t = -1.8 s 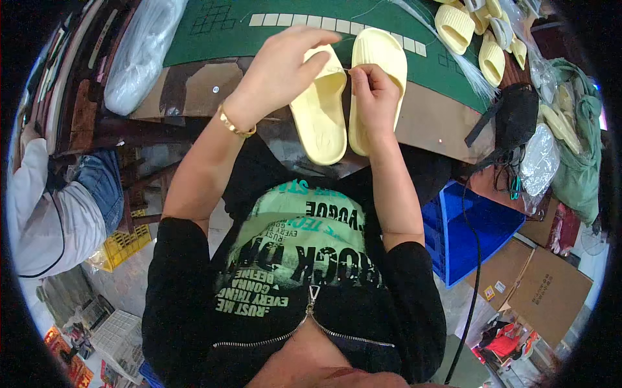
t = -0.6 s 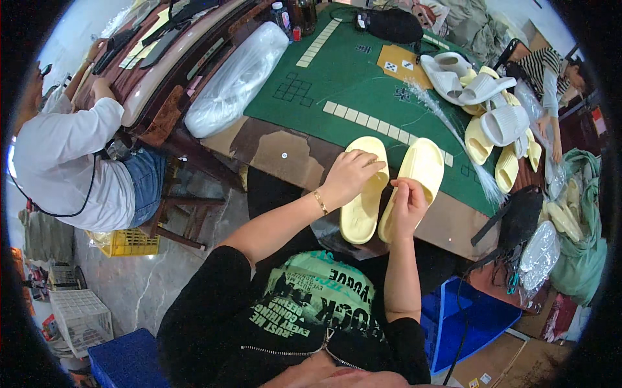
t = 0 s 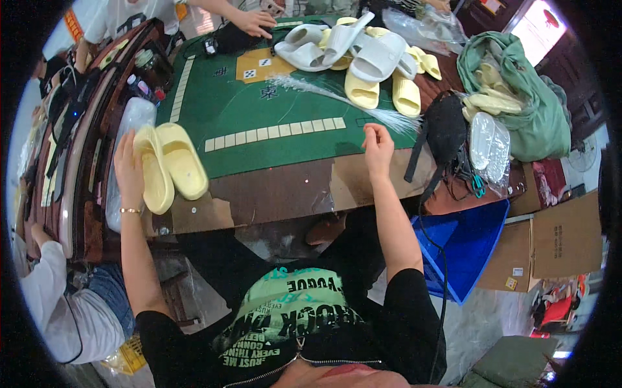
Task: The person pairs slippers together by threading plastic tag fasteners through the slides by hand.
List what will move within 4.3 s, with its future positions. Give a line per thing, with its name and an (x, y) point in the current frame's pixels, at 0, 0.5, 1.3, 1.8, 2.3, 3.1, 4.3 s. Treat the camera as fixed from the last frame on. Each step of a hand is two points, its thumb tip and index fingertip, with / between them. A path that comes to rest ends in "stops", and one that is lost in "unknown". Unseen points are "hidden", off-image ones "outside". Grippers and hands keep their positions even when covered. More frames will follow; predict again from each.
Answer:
light gray slide sandal: (345, 39) (345, 39) (330, 31) (277, 141) (277, 140) (267, 175) (271, 198)
light gray slide sandal: (379, 55) (379, 55) (312, 141) (301, 198) (298, 199) (309, 208) (312, 194)
left hand: (136, 153)/(131, 130) (245, 191)/(238, 173) (227, 186)/(211, 172) (251, 188)/(237, 166) (274, 158)/(271, 145) (290, 191)/(278, 177) (282, 138)/(282, 132)
right hand: (369, 128)/(366, 127) (367, 78)/(367, 82) (390, 60)/(376, 48) (320, 116)/(321, 106) (346, 176)/(347, 173) (314, 145)/(316, 145) (293, 128)/(290, 129)

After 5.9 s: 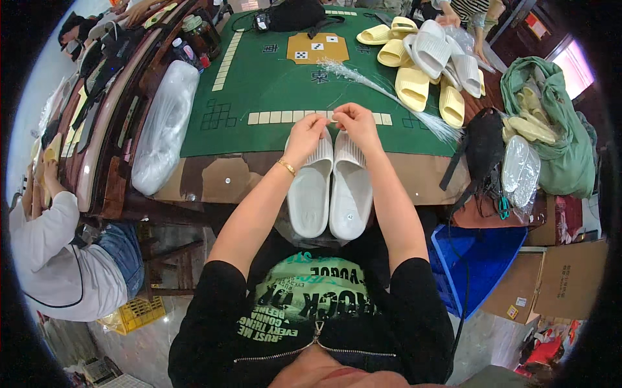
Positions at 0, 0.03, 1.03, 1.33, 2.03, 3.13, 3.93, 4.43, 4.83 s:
clear plastic tag fastener: (330, 117) (331, 118) (341, 113) (344, 116) (335, 117) (341, 116) (333, 122) stops
right hand: (336, 114)/(335, 114) (338, 114)/(337, 114) (360, 104)/(357, 105) (371, 105)/(367, 105) (350, 109)/(347, 120) (354, 106)/(351, 106) (339, 118)/(338, 118) (335, 123)/(337, 123) (336, 122)/(338, 123)

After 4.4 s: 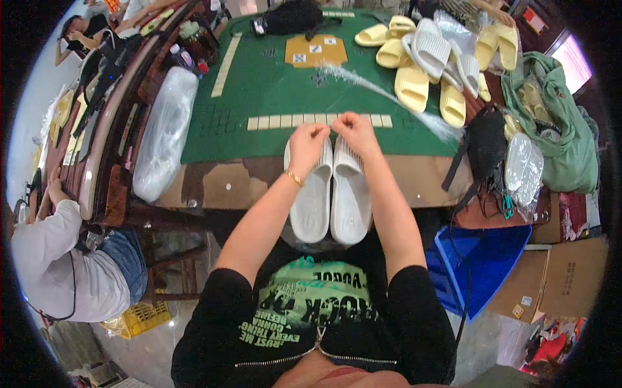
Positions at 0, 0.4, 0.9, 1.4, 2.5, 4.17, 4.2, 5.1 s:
light gray slide sandal: (310, 187) (310, 187) (310, 187) (310, 187) (310, 187) (295, 170) (292, 172) (211, 176)
light gray slide sandal: (351, 189) (351, 189) (351, 189) (351, 189) (351, 189) (342, 193) (338, 193) (217, 132)
clear plastic tag fastener: (331, 126) (331, 128) (331, 130) (331, 129) (349, 117) hidden hidden hidden
left hand: (326, 131)/(324, 129) (328, 135)/(325, 133) (327, 134)/(326, 133) (326, 134)/(325, 133) (327, 133)/(325, 133) (336, 160)/(330, 149) (333, 158)/(331, 148) (207, 132)/(198, 107)
right hand: (335, 125)/(338, 126) (336, 125)/(338, 126) (336, 128)/(336, 128) (336, 128)/(337, 130) (385, 109)/(383, 110) (354, 113)/(352, 117) (354, 114)/(351, 118) (414, 100)/(413, 100)

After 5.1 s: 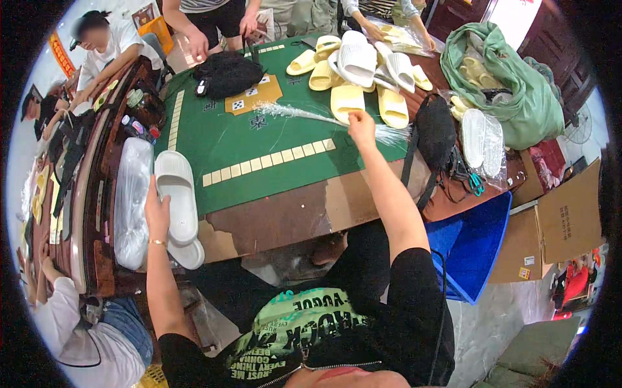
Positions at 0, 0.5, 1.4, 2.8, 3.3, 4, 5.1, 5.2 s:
light gray slide sandal: (182, 238) (170, 232) (170, 232) (170, 232) (170, 232) (170, 232) hidden hidden
light gray slide sandal: (398, 68) (398, 68) (268, 177) (257, 206) (257, 207) (259, 212) stops
light gray slide sandal: (357, 60) (355, 57) (313, 184) (303, 202) stops
clear plastic tag fastener: hidden hidden hidden hidden (279, 184) (269, 157) stops
left hand: (168, 198)/(154, 176) (236, 232)/(233, 219) (223, 214)/(211, 201) (282, 227)/(276, 213) (276, 213)/(276, 209) (265, 157)/(267, 155) (267, 164)/(269, 163) (264, 163)/(268, 163)
right hand: (351, 115)/(350, 114) (364, 79)/(365, 77) (342, 141)/(332, 135) (288, 143)/(281, 144) (287, 169)/(283, 170) (272, 160)/(273, 162) (273, 167)/(277, 169) (275, 167)/(277, 169)

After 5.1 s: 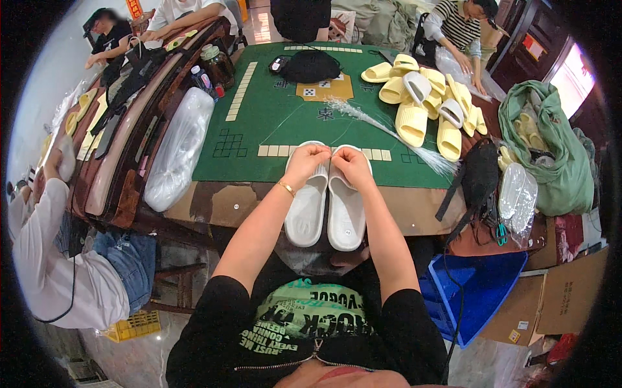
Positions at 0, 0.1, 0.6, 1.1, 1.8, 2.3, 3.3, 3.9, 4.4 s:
left hand: (328, 154)/(330, 154) (326, 153)/(328, 153) (317, 147)/(320, 147) (322, 153)/(322, 150) (314, 148)/(316, 149) (309, 142)/(317, 147) (324, 155)/(325, 154) stops

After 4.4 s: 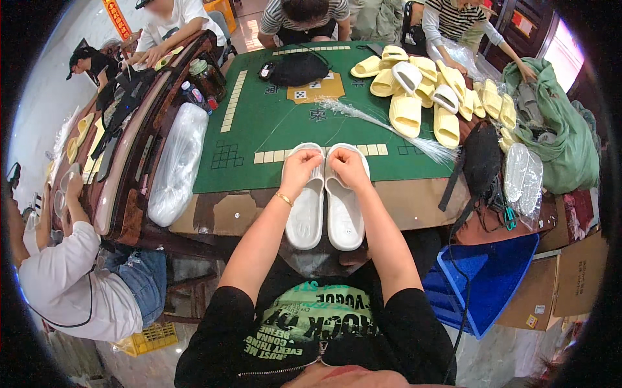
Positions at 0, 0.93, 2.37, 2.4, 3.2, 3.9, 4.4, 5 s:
light gray slide sandal: (305, 199) (305, 199) (190, 161) (190, 158) (195, 171) stops
light gray slide sandal: (346, 199) (346, 199) (222, 177) (226, 176) stops
yellow slide sandal: (405, 113) (405, 113) (405, 113) (405, 113) (405, 113) (420, 106) (413, 65) (331, 201)
yellow slide sandal: (446, 126) (446, 126) (446, 126) (446, 126) (446, 126) (445, 123) (394, 96) (371, 183)
left hand: (320, 159)/(320, 157) (316, 155)/(317, 155) (217, 155)/(206, 159) (216, 153)/(205, 158) (286, 180)/(280, 182) stops
right hand: (330, 161)/(330, 164) (332, 158)/(332, 161) (403, 150)/(397, 152) (401, 150)/(396, 152) (411, 118)/(410, 114) (447, 97)/(439, 102) (489, 82)/(477, 79) (381, 148)/(381, 146)

